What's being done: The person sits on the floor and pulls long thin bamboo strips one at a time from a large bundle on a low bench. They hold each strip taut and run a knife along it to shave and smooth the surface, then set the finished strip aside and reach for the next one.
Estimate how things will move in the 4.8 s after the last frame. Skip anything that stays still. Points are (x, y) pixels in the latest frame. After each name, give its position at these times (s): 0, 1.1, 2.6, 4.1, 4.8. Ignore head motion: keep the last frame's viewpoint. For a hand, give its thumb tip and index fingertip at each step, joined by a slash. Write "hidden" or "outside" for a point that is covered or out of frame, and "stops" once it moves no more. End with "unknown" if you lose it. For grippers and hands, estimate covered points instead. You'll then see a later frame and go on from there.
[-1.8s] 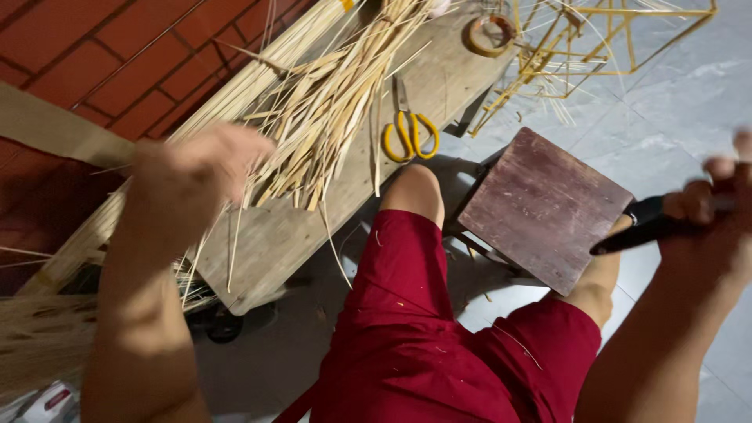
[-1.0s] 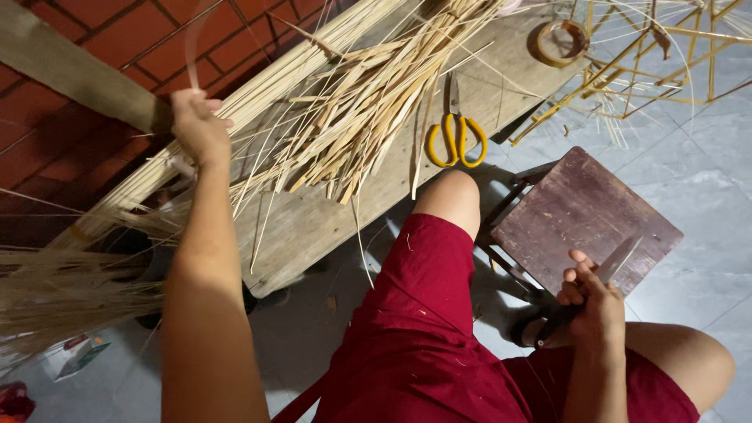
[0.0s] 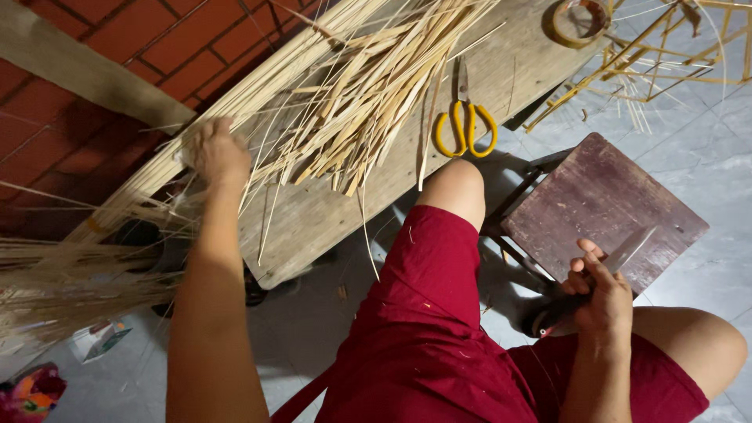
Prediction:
black-handled knife: (597, 280) (595, 281) (596, 282) (623, 321) (674, 354)
thin bamboo strip: hidden hidden (286, 4) (578, 273) (630, 245)
left hand: (240, 131)/(234, 117) (316, 56)/(317, 53) (313, 17)/(312, 17) (568, 270)/(577, 265) (481, 272)/(487, 268)
right hand: (591, 255)/(584, 243) (591, 259)/(583, 246) (592, 260)/(585, 247) (615, 303)/(612, 276) (726, 361)/(679, 312)

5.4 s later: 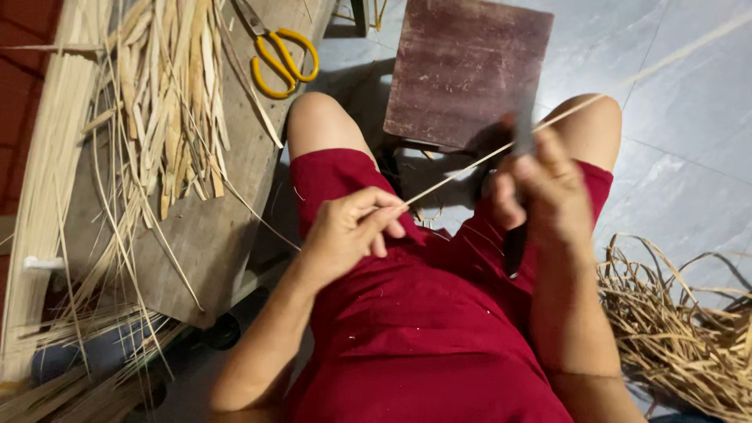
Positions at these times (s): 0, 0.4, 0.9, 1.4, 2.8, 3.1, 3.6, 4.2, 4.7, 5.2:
black-handled knife: (521, 176) (555, 169) (477, 210) (445, 249) (473, 239) (445, 250) (441, 260) (462, 242) (502, 221) (445, 249)
thin bamboo strip: (552, 120) (528, 142) (492, 126) (533, 141) (514, 166) (515, 146) (519, 148) (499, 165) (508, 175) (469, 181)
left hand: (394, 208)/(403, 207) (359, 194)/(363, 193) (390, 210)/(394, 204) (405, 222)/(400, 221) (356, 274)/(356, 270) (409, 244)/(402, 235) (393, 257)/(394, 252) (364, 288)/(365, 283) (349, 298)/(362, 278) (399, 243)/(405, 240)
right hand: (522, 155)/(510, 116) (563, 154)/(557, 115) (479, 190)/(457, 151) (435, 229)/(402, 200) (469, 222)/(442, 203) (442, 236)/(415, 224) (433, 247)/(402, 229) (455, 229)/(433, 212) (495, 211)/(473, 185) (442, 235)/(419, 215)

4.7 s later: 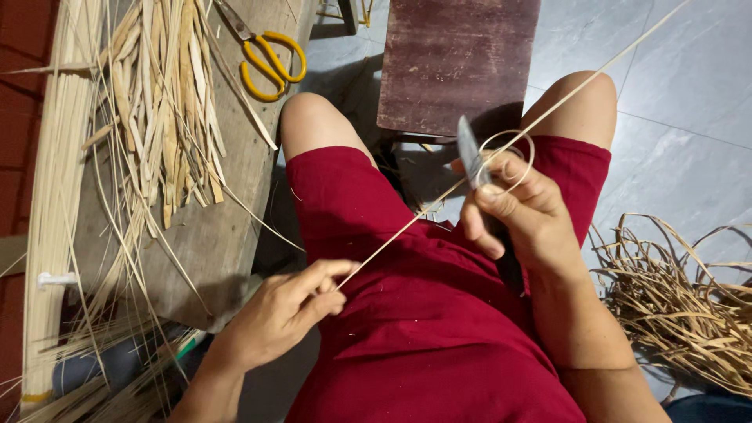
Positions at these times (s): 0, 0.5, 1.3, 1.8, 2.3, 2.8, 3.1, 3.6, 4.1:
black-handled knife: (490, 202) (434, 234) (515, 185) (461, 227) (413, 245) (477, 207) (440, 245) (518, 152) (518, 152)
thin bamboo strip: (493, 155) (454, 162) (396, 236) (369, 222) (379, 216) (354, 253) (360, 244) (411, 145) (245, 8)
left hand: (342, 290)/(355, 270) (387, 231)/(394, 228) (323, 293)/(333, 289) (319, 284)/(331, 280) (364, 249)/(375, 245) (321, 285)/(333, 289) (356, 259)/(369, 261) (337, 245)/(349, 250) (249, 116)/(260, 118)
right hand: (482, 192)/(459, 168) (430, 221)/(406, 201) (503, 163)/(485, 148) (452, 203)/(427, 164) (398, 231)/(372, 217) (459, 171)/(438, 158) (423, 231)/(397, 204) (517, 116)/(503, 88) (514, 114)/(499, 103)

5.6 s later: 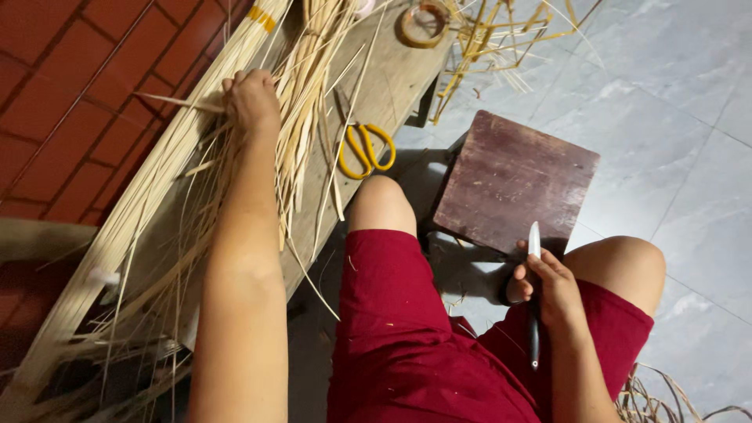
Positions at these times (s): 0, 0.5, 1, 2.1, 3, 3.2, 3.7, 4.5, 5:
black-handled knife: (535, 291) (531, 292) (542, 306) (725, 388) (601, 342) (530, 360) (531, 352) (504, 383) (505, 385)
thin bamboo strip: hidden (223, 14) (369, 58) (552, 215) (566, 291) (595, 287) (569, 285) (568, 295) (569, 300)
left hand: (271, 69)/(271, 63) outside (409, 33)/(409, 33) (397, 252)/(400, 249) (447, 330)/(452, 330) (465, 334)/(472, 328) (449, 342)/(457, 339) (461, 352)/(462, 347) (459, 358)/(460, 355)
right hand: (533, 255)/(520, 245) (529, 256)/(515, 246) (548, 278)/(532, 253) (710, 304)/(709, 273) (608, 314)/(598, 278) (531, 335)/(517, 302) (528, 332)/(514, 302) (491, 362)/(472, 328) (497, 363)/(473, 340)

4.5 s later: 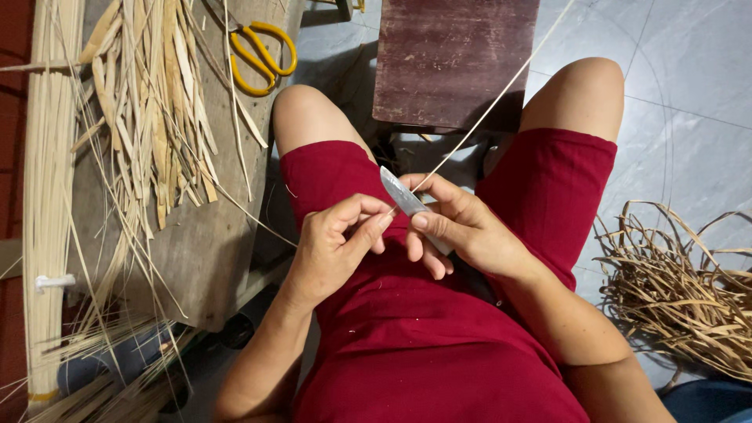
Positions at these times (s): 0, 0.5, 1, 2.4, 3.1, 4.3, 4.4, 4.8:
black-handled knife: (437, 233) (437, 234) (471, 209) (446, 221) (436, 234) (469, 201) (486, 189) (437, 226)
thin bamboo strip: (484, 115) (483, 119) (485, 139) (482, 133) (480, 121) (473, 134) (480, 133) (483, 124)
left hand: (386, 217)/(389, 213) (382, 222)/(384, 219) (342, 253)/(348, 249) (344, 270)/(353, 254) (379, 229)/(388, 231) (329, 253)/(342, 251) (323, 255)/(337, 251) (357, 232)/(370, 228)
right hand: (417, 215)/(395, 190) (421, 214)/(397, 201) (454, 189)/(433, 175) (433, 202)/(411, 189) (425, 212)/(401, 198) (460, 175)/(441, 154) (474, 165)/(457, 143) (428, 203)/(408, 182)

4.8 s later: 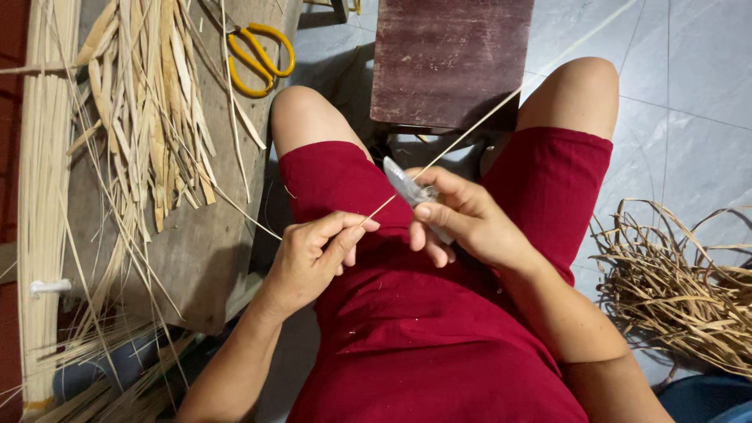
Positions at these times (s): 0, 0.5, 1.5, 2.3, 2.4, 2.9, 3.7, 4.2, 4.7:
black-handled knife: (437, 223) (460, 206) (499, 178) (484, 180) (500, 176) (432, 213) (435, 216) (490, 189) (434, 219)
thin bamboo strip: (482, 121) (429, 123) (454, 138) (437, 146) (437, 145) (458, 127) (465, 115) (453, 142) (449, 130)
left hand: (357, 230)/(370, 226) (343, 231)/(359, 233) (287, 246)/(299, 238) (295, 236)/(308, 232) (280, 243)/(294, 240) (362, 203)/(373, 195) (376, 207)/(383, 185) (309, 227)/(323, 222) (365, 209)/(372, 192)
right hand: (428, 201)/(408, 179) (450, 184)/(429, 145) (485, 148)/(473, 114) (474, 151)/(462, 122) (487, 144)/(475, 112) (418, 190)/(398, 163) (421, 191)/(401, 162) (481, 157)/(469, 126) (418, 194)/(399, 166)

